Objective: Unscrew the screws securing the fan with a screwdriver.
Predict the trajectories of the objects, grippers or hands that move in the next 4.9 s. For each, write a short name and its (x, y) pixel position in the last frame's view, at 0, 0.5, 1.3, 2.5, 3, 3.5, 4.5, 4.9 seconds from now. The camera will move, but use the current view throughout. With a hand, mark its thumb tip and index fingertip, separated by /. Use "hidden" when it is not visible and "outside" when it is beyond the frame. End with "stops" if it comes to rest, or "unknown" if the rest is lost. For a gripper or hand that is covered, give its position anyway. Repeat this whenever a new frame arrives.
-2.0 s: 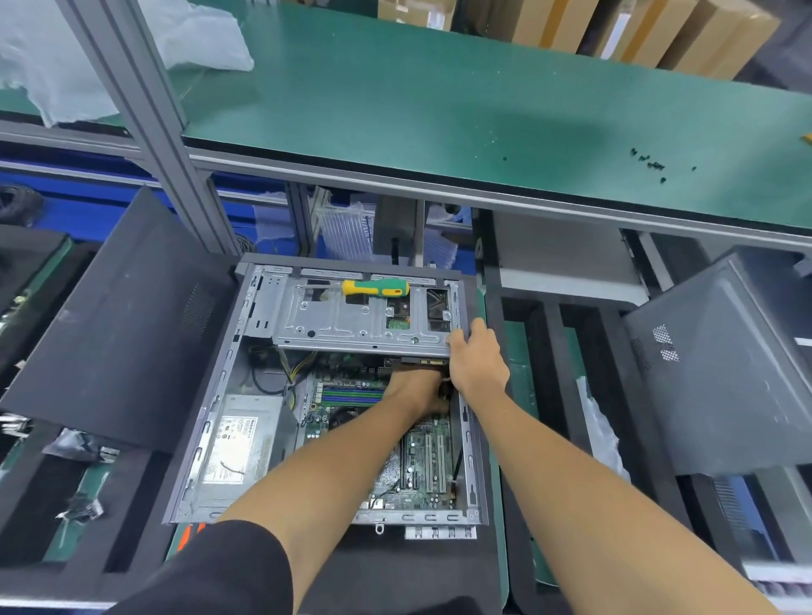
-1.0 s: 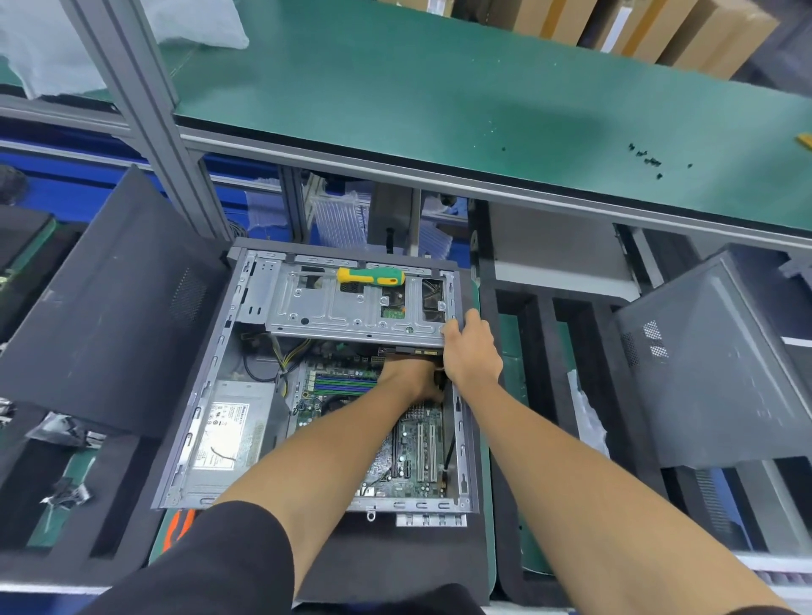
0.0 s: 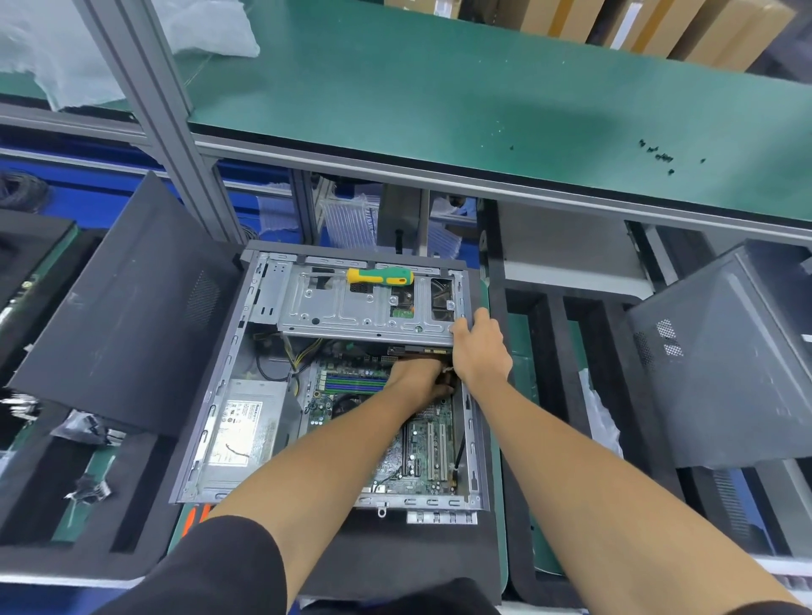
left hand: (450, 387)/(437, 383) (450, 383)/(438, 380) (451, 383)/(436, 381) (430, 360)/(429, 358) (448, 370)/(444, 354) (442, 373)/(437, 355) (439, 365)/(434, 344) (439, 364)/(434, 348)

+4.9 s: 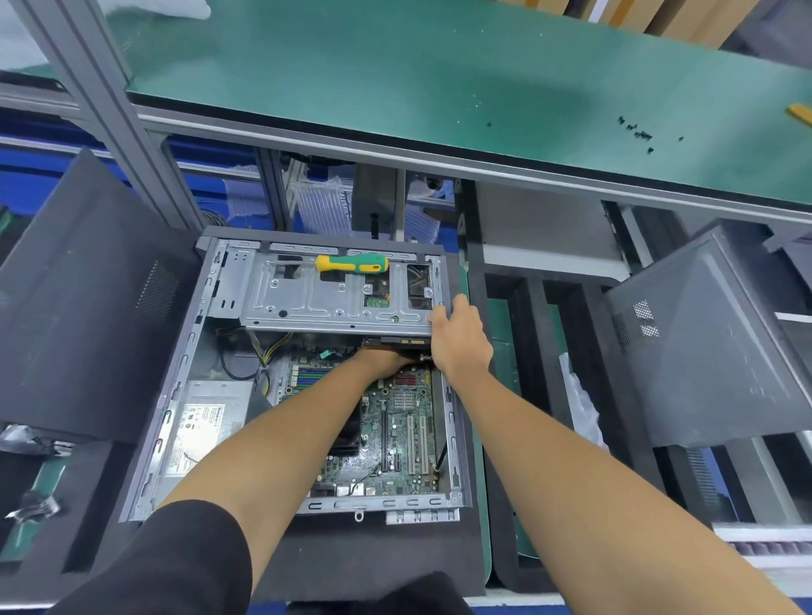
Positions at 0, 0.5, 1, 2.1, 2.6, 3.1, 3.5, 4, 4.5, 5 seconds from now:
black front-panel cable: (443, 454) (443, 454) (443, 454) (443, 454) (443, 454) (438, 461) (436, 463) (440, 467) (418, 434) (397, 485)
right hand: (444, 307)/(448, 320) (444, 307)/(447, 319) (446, 307)/(448, 318) (445, 306)/(448, 317) (445, 307)/(449, 317) (444, 306)/(448, 315) (443, 306)/(448, 314) (445, 307)/(448, 317) (444, 307)/(448, 316) (429, 314)/(444, 308)

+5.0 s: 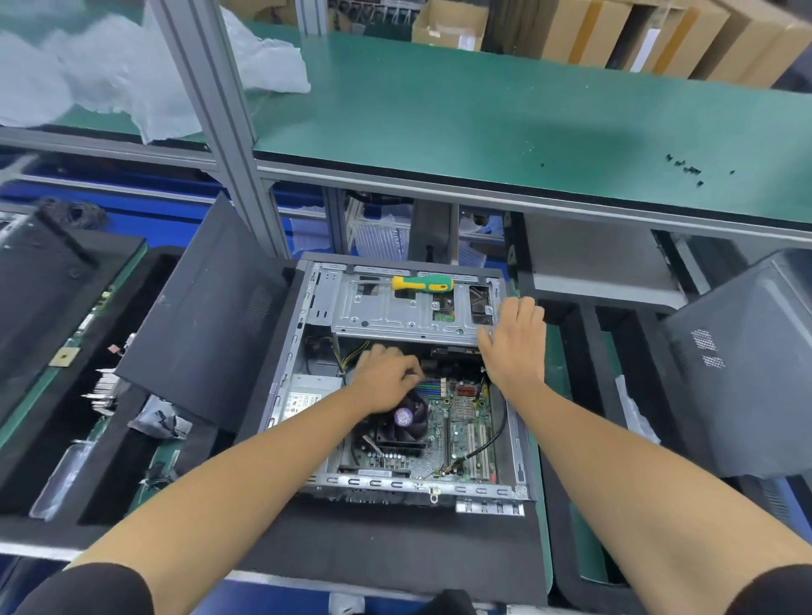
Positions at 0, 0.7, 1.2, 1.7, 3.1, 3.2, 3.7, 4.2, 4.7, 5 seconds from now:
left hand: (419, 373)/(419, 374) (366, 369)/(353, 358) (360, 366)/(354, 364) (371, 380)/(356, 366) (379, 382)/(387, 373) (373, 385)/(386, 371) (377, 384)/(388, 373) (377, 386)/(391, 371) (392, 370)/(399, 366) (407, 378)/(406, 370)
right hand: (492, 327)/(505, 323) (469, 408)/(443, 368) (463, 425)/(449, 372) (462, 424)/(447, 382) (455, 420)/(451, 380) (455, 419)/(452, 378) (448, 420)/(443, 373) (450, 413)/(443, 374) (442, 379)/(443, 385) (435, 386)/(437, 393)

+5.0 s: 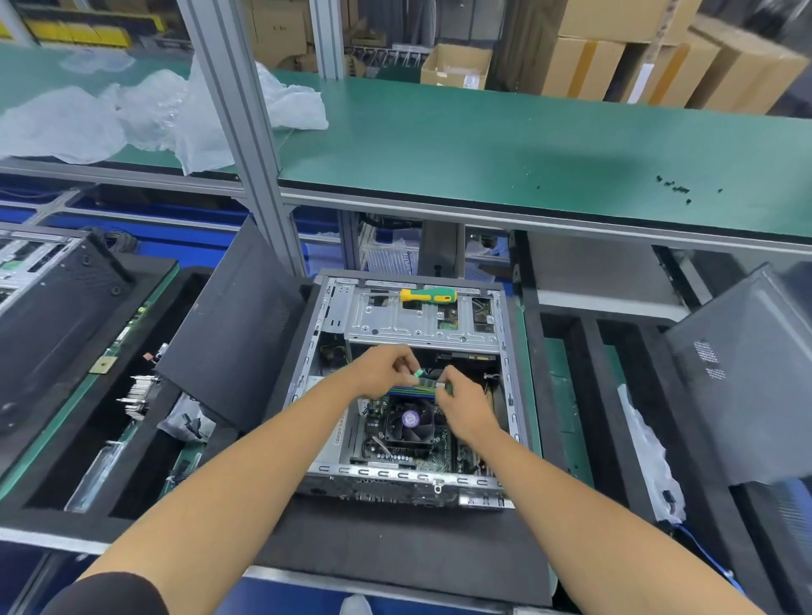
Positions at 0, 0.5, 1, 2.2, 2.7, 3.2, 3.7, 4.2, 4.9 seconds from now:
green RAM stick: (428, 380) (421, 372) (464, 341) (554, 431) (541, 432) (533, 417) stops
left hand: (413, 380)/(412, 372) (397, 359)/(395, 361) (446, 346)/(439, 353) (534, 377)/(549, 375) (534, 377)/(547, 378) (546, 373)/(540, 363) (385, 387)/(374, 391) (361, 389)/(373, 396) (367, 403)/(373, 388)
right hand: (439, 388)/(441, 395) (451, 371)/(450, 383) (485, 342)/(484, 343) (554, 410)/(557, 413) (543, 409)/(542, 420) (534, 366)/(536, 378) (499, 329)/(501, 326) (419, 385)/(414, 359) (402, 445)/(396, 392)

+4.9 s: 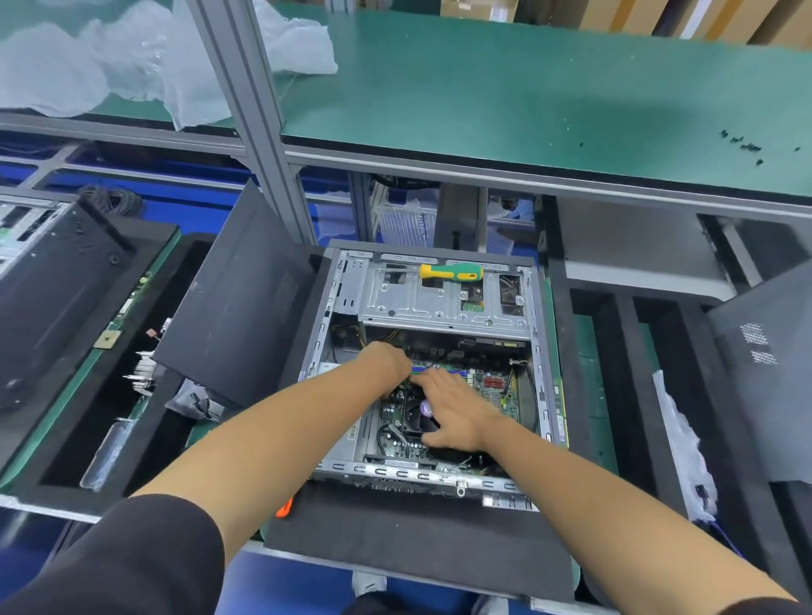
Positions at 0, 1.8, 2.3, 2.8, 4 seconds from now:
right hand: (420, 435)/(413, 377) (428, 444)/(411, 373) (427, 443)/(410, 372) (425, 444)/(410, 376) (438, 438)/(407, 378)

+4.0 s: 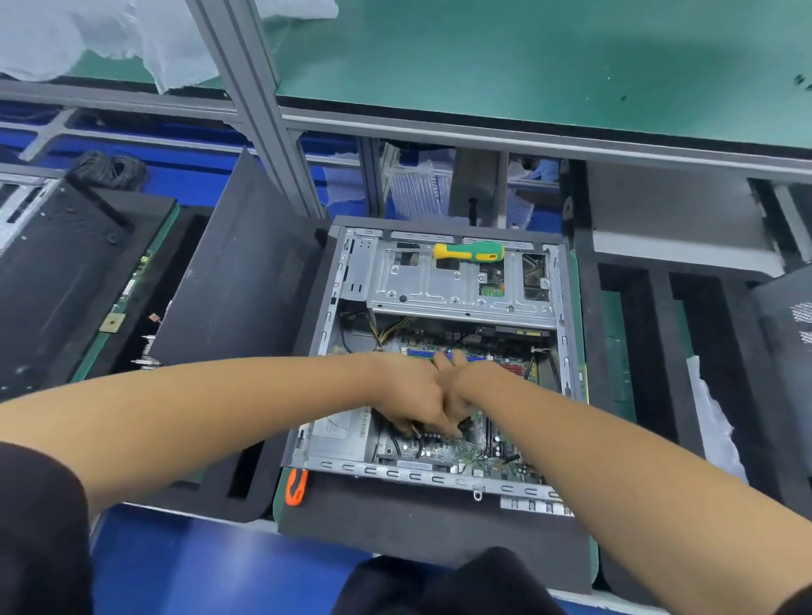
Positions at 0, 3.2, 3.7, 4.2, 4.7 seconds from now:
black CPU power cable: (416, 434) (401, 427) (417, 415) (436, 359) (435, 358)
left hand: (412, 437)/(435, 417) (382, 435)/(390, 415) (418, 414)/(421, 409) (481, 442)/(500, 417) (485, 449)/(489, 437)
right hand: (454, 430)/(420, 364) (448, 403)/(429, 354) (489, 363)/(468, 342) (494, 347)/(467, 336) (501, 353)/(468, 339)

